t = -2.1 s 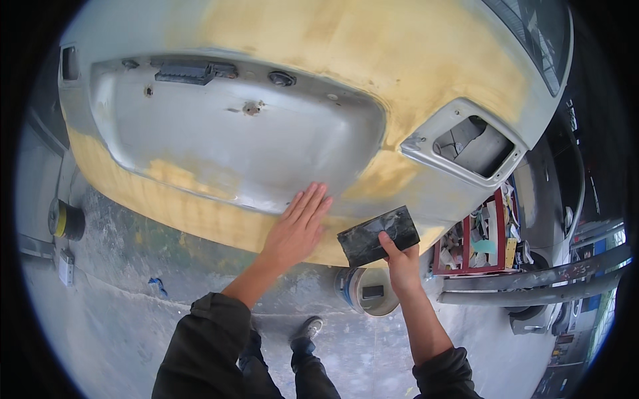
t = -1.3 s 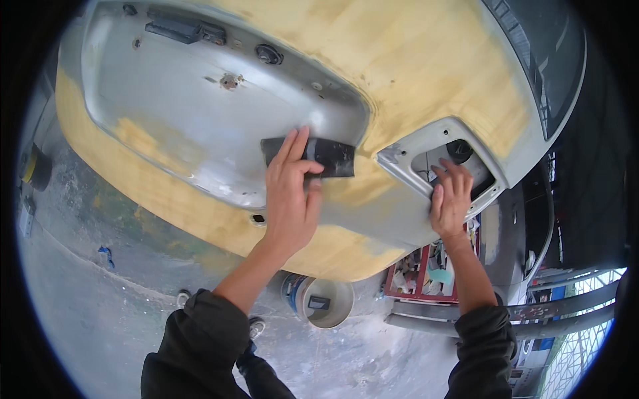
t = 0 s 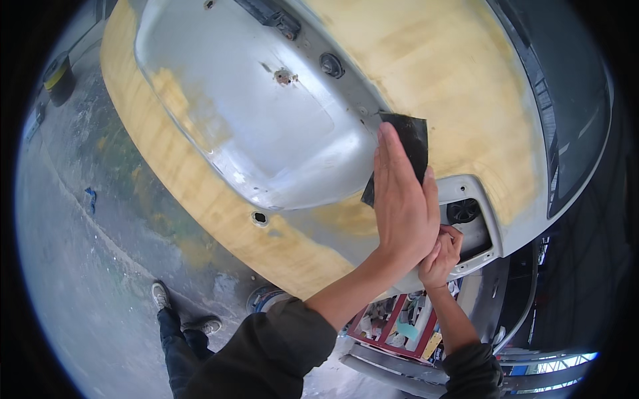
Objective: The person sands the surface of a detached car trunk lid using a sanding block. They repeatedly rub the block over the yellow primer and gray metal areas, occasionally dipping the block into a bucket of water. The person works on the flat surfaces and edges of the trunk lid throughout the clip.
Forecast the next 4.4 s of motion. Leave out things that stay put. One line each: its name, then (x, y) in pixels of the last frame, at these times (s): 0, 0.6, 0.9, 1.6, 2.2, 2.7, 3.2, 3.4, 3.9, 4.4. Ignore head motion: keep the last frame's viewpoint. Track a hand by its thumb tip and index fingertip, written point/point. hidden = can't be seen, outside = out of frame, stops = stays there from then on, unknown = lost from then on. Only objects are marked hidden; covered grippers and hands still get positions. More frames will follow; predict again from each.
black sandpaper sheet: (401, 158) (394, 123) (401, 153) (351, 198) (383, 95) (394, 105) (399, 139) (370, 183) (327, 208) (403, 152)
left hand: (429, 171)/(384, 127) (429, 137)/(385, 93) (425, 177)/(399, 128) (350, 212)/(373, 184) (404, 133)/(398, 79) (449, 132)/(386, 86) (432, 180)/(401, 124) (369, 213)/(382, 170) (323, 231)/(341, 203) (415, 210)/(427, 151)

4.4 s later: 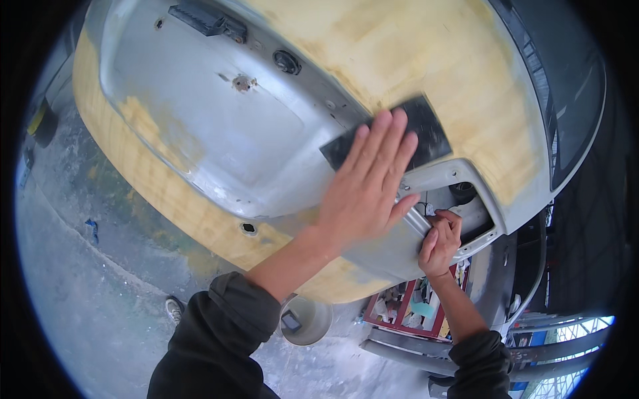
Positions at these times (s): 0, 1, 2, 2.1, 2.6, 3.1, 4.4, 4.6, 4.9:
black sandpaper sheet: (387, 142) (374, 161) (380, 162) (375, 169) (306, 269) (335, 279) (383, 118) (349, 82) (278, 17)
left hand: (409, 201)/(412, 137) (384, 210)/(389, 147) (380, 197)/(392, 147) (377, 200)/(391, 157) (300, 284)/(314, 269) (320, 271)/(329, 262) (266, 240)/(278, 212) (262, 241)/(276, 217) (258, 243)/(272, 220)
right hand: (431, 229)/(425, 223) (435, 228)/(430, 224) (435, 229)/(428, 222) (433, 227)/(426, 221) (436, 228)/(429, 222) (316, 292)/(319, 261) (370, 112)/(402, 106) (335, 77)/(368, 66) (263, 16)/(299, 1)

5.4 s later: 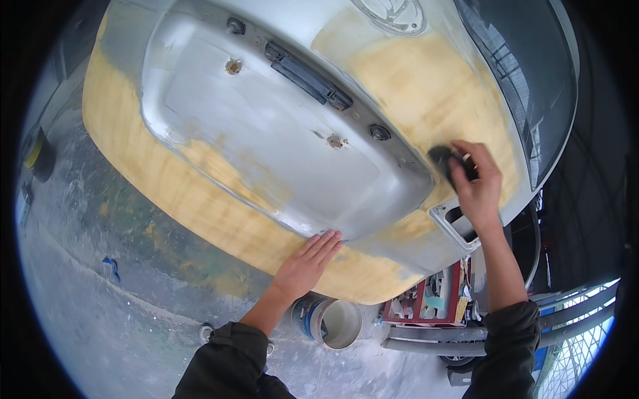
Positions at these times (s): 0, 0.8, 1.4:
black sandpaper sheet: (452, 168) (380, 71) (452, 153)
right hand: (454, 164)/(453, 145) (372, 101)/(342, 83) (417, 180)/(428, 140)

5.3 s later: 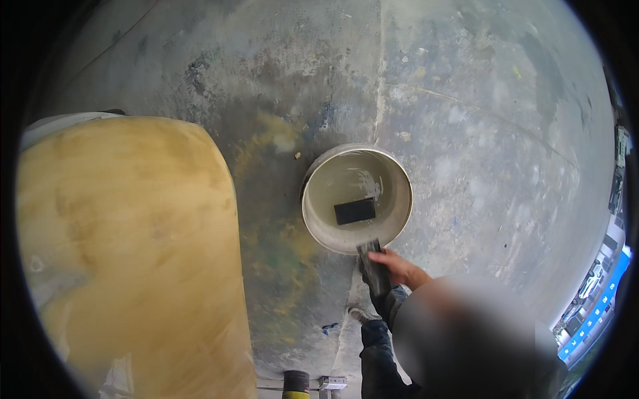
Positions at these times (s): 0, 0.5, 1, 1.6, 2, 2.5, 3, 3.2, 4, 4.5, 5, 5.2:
black sandpaper sheet: (373, 266) (343, 193) (363, 241) hidden hidden (461, 396) hidden hidden hidden hidden hidden hidden
right hand: (365, 254)/(361, 252) (343, 193)/(343, 187) (367, 229)/(351, 226) unknown

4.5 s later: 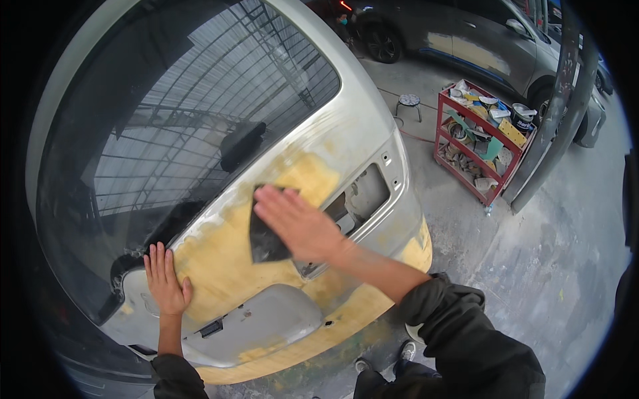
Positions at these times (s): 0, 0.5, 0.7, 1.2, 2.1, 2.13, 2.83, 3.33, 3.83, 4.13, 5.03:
black sandpaper sheet: (274, 224) (322, 177) (289, 184) (295, 172) (233, 240) (239, 236) (214, 259) (194, 278) (213, 268) (200, 281) (245, 231)
left hand: (184, 273)/(167, 247) (183, 276)/(166, 250) (186, 273)/(169, 248) (189, 274)/(174, 248) (191, 282)/(180, 258) (190, 283)/(178, 259) (158, 297)/(139, 275) (158, 295)/(140, 275) (155, 297)/(137, 277) (153, 298)/(137, 278) (148, 297)/(134, 277)
right hand: (288, 228)/(265, 198) (318, 198)/(309, 160) (288, 200)/(291, 156) (297, 197)/(283, 159) (249, 260)/(207, 237) (256, 258)/(212, 232) (231, 269)/(193, 246) (214, 296)/(174, 266) (233, 279)/(194, 255) (213, 285)/(185, 264) (248, 240)/(239, 205)

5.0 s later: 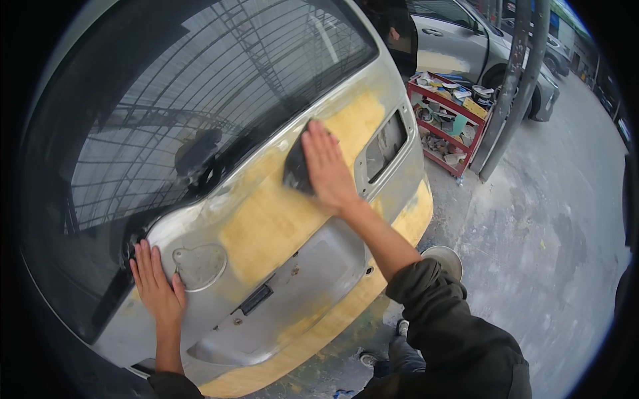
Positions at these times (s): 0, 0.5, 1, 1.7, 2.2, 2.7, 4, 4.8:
black sandpaper sheet: (307, 162) (359, 113) (306, 141) (237, 261) (274, 230) (345, 214) (334, 176) (379, 105)
right hand: (305, 174)/(306, 133) (341, 124)/(369, 93) (287, 155)/(323, 119) (236, 264)/(246, 233) (268, 232)/(303, 204) (318, 214)/(353, 192) (311, 185)/(343, 162) (365, 95)/(392, 97)

